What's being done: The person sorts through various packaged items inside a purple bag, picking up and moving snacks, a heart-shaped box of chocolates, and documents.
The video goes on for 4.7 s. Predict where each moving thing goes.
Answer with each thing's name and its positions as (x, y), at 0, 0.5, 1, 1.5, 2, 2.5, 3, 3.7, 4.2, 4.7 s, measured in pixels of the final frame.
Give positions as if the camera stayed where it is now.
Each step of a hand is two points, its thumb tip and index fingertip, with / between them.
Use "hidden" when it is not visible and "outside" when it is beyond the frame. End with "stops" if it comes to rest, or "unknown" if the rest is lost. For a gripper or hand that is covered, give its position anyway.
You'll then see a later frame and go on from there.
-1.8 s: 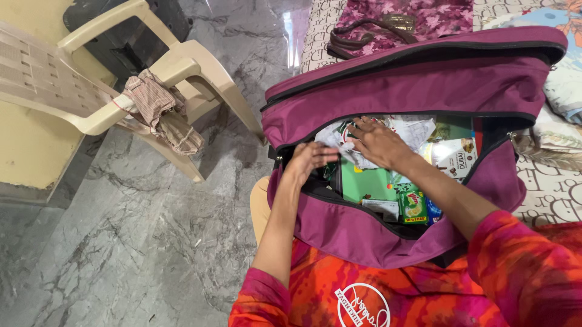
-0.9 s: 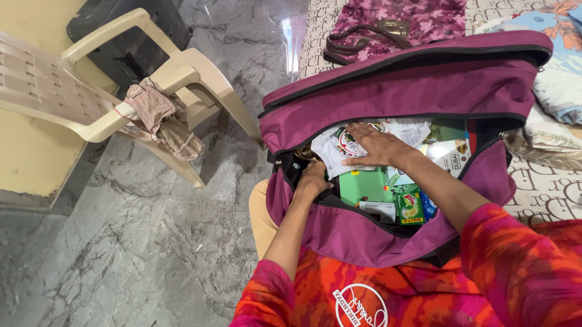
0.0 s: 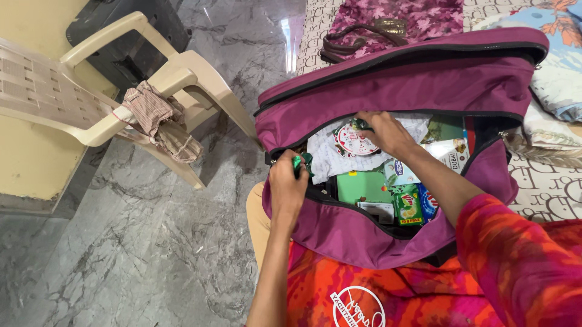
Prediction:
shiny green foil wrapper: (301, 163) (336, 161) (357, 140) (342, 128) (340, 127) (339, 132) (348, 164) (361, 185) (371, 204) (371, 204)
dark green and white wrapper: (360, 124) (363, 116) (378, 103) (368, 127) (366, 122) (378, 123) (401, 125) (409, 122) (396, 141) (388, 145)
white and gold Galaxy wrapper: hidden hidden hidden (356, 128) (352, 132) (354, 135) (363, 141) (363, 142) (347, 156) (319, 167)
left hand: (302, 166)/(299, 159) (325, 156)/(336, 151) (352, 125)/(358, 131) (339, 113)/(344, 114) (337, 112)/(343, 114) (340, 114)/(341, 118) (360, 143)/(343, 130) (349, 150)/(352, 130) (363, 154)/(345, 143) (388, 146)/(382, 131)
right hand: (360, 134)/(358, 119) (360, 124)/(361, 111) (376, 108)/(380, 95) (363, 137)/(380, 113) (358, 149)/(356, 121) (392, 144)/(374, 121) (410, 141)/(398, 118) (413, 134)/(403, 116) (386, 142)/(395, 108) (389, 153)/(384, 135)

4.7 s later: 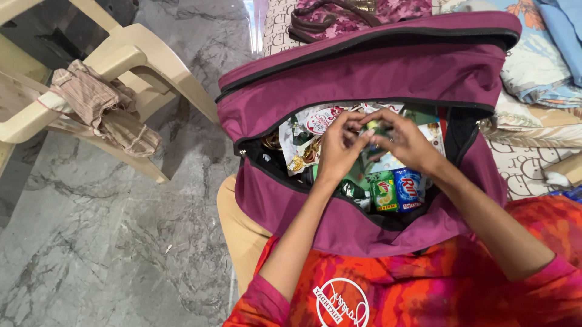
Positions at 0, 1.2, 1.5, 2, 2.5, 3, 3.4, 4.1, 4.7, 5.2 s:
white and light blue Dubai chocolate box: (414, 150) (414, 150) (414, 150) (414, 150) (414, 150) (414, 150) (399, 156) (399, 168) (367, 176) (381, 178)
dark green and white wrapper: (371, 133) (361, 147) (359, 144) (362, 136) (361, 142) (354, 149) (344, 150) hidden hidden hidden
strip of clear tape: hidden hidden hidden hidden hidden hidden hidden hidden (409, 124) (434, 107)
left hand: (371, 134)/(365, 118) (347, 151)/(339, 142) (344, 154)/(332, 135) (361, 155)/(340, 127) (355, 150)/(348, 149) (352, 152)/(340, 141) (336, 154)/(333, 138) (353, 161)/(348, 147) (332, 166)/(324, 156) (337, 166)/(331, 173)
right hand: (371, 141)/(366, 122) (380, 143)/(374, 131) (376, 147)/(376, 133) (380, 141)/(388, 140) (376, 147)/(384, 145) (362, 159)/(372, 145) (416, 173)/(417, 126) (431, 149)/(425, 105) (406, 124)/(405, 121) (456, 90)/(454, 95)

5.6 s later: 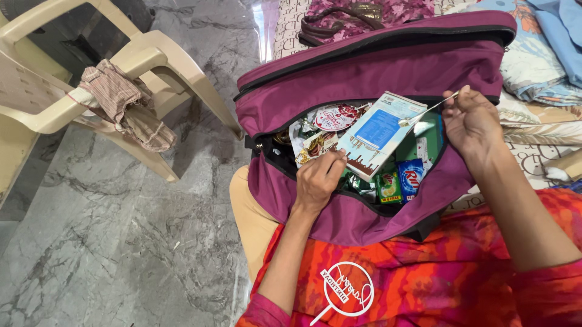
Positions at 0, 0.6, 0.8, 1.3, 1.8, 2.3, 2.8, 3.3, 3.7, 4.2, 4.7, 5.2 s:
white and light blue Dubai chocolate box: (379, 133) (373, 143) (369, 138) (369, 139) (370, 135) (370, 137) (363, 137) (365, 142) (364, 142) (360, 146) (359, 145) (367, 145)
strip of clear tape: (431, 108) (382, 132) (406, 128) (403, 128) (402, 122) (402, 123) (440, 105) (410, 96) (389, 114) (357, 137) (371, 148) (103, 265)
left hand: (343, 156)/(338, 164) (344, 164)/(342, 169) (337, 156)/(332, 165) (340, 160)/(338, 166) (339, 159)/(336, 163) (338, 161)/(335, 165) (335, 158)/(331, 166) (338, 165)/(336, 166) (338, 165)/(337, 168) (337, 165)/(336, 168) (336, 165)/(333, 169) (338, 179)/(341, 167)
right hand: (461, 89)/(462, 91) (377, 138)/(380, 128) (397, 130)/(399, 122) (397, 133)/(399, 121) (409, 123)/(423, 114) (413, 118)/(435, 115) (444, 103)/(460, 100) (419, 97)/(423, 87) (395, 114)/(396, 101) (370, 142)/(365, 131) (380, 154)/(372, 145) (213, 202)/(192, 191)

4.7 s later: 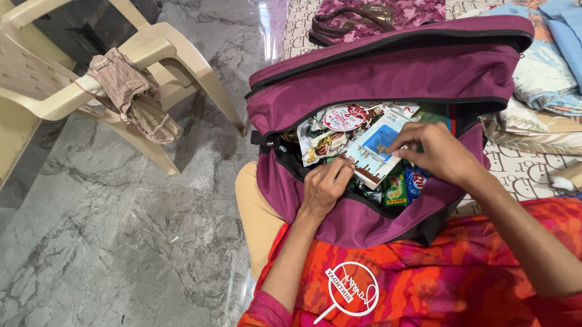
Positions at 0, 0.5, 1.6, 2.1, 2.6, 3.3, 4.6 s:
white and light blue Dubai chocolate box: (378, 147) (382, 148) (394, 177) (401, 146) (404, 155) (392, 163) (392, 166)
strip of clear tape: (391, 151) (107, 263) stops
left hand: (349, 166)/(346, 170) (348, 181)/(352, 168) (376, 185)/(382, 182) (384, 151)/(389, 146) (394, 160)/(399, 156) (381, 158)/(368, 147) (378, 160)/(395, 148)
right hand: (395, 156)/(387, 148) (223, 198)/(203, 186) (417, 207)/(370, 160) (410, 166)/(393, 131) (419, 146)/(427, 141) (399, 165)/(399, 146) (389, 174)/(402, 150)

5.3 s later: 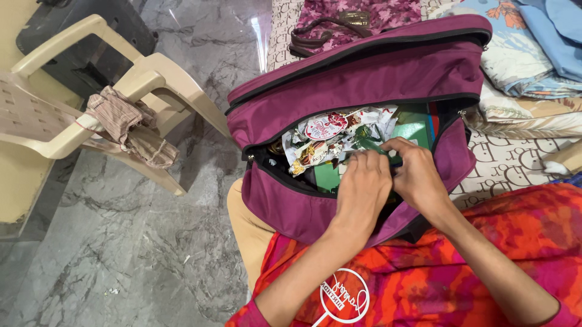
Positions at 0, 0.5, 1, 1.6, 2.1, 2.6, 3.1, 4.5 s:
white and light blue Dubai chocolate box: (368, 163) (372, 165) (374, 176) (369, 169) (367, 167) (361, 164) (358, 162) (357, 169)
crumpled green and silver wrapper: (366, 137) (366, 137) (366, 137) (362, 138) (378, 107) (356, 144) (348, 148) hidden
left hand: (377, 171)/(374, 156) (367, 188)/(370, 163) (362, 187)/(366, 179) (359, 185)/(373, 168) (358, 182)/(371, 165) (362, 172)/(368, 156) (361, 171)/(354, 159) (359, 183)/(345, 169)
right hand: (396, 169)/(383, 145) (383, 179)/(371, 157) (382, 132)/(374, 120) (363, 153)/(368, 124) (390, 110)/(382, 97) (377, 143)/(359, 139) (378, 159)/(363, 149) (364, 142)/(352, 113)

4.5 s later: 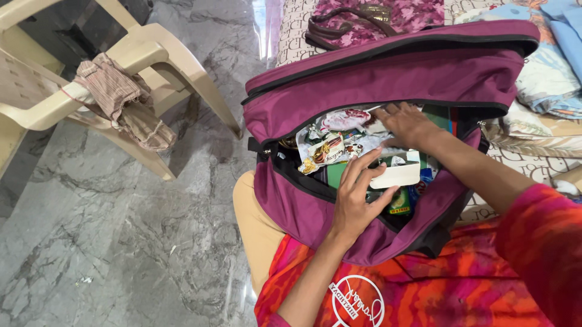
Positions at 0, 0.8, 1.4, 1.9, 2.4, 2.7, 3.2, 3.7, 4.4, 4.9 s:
white and light blue Dubai chocolate box: (395, 172) (397, 169) (390, 170) (400, 167) (392, 162) (392, 165) (375, 168) (396, 168) (398, 167) (395, 160)
white and brown candy wrapper: (376, 123) (407, 140) (385, 152) hidden hidden hidden hidden hidden hidden hidden
crumpled white wrapper: hidden (410, 128) (410, 128) (410, 128) (410, 128) (410, 128) (410, 128) (404, 122) (416, 126) (430, 107)
left hand: (395, 187)/(383, 170) (397, 183)/(388, 166) (397, 180)/(377, 161) (412, 177)/(386, 162) (387, 176)/(380, 155) (391, 174)/(372, 153) (387, 173)/(362, 148) (393, 183)/(382, 165) (394, 181)/(385, 161) (390, 178)/(376, 159)
right hand: (387, 142)/(378, 110) (434, 144)/(435, 129) (398, 161)/(389, 158) (410, 144)/(389, 122) (394, 146)/(387, 133) (409, 122)/(417, 110) (384, 160)/(371, 153) (403, 138)/(405, 114) (433, 130)/(426, 116) (445, 120)/(442, 105)

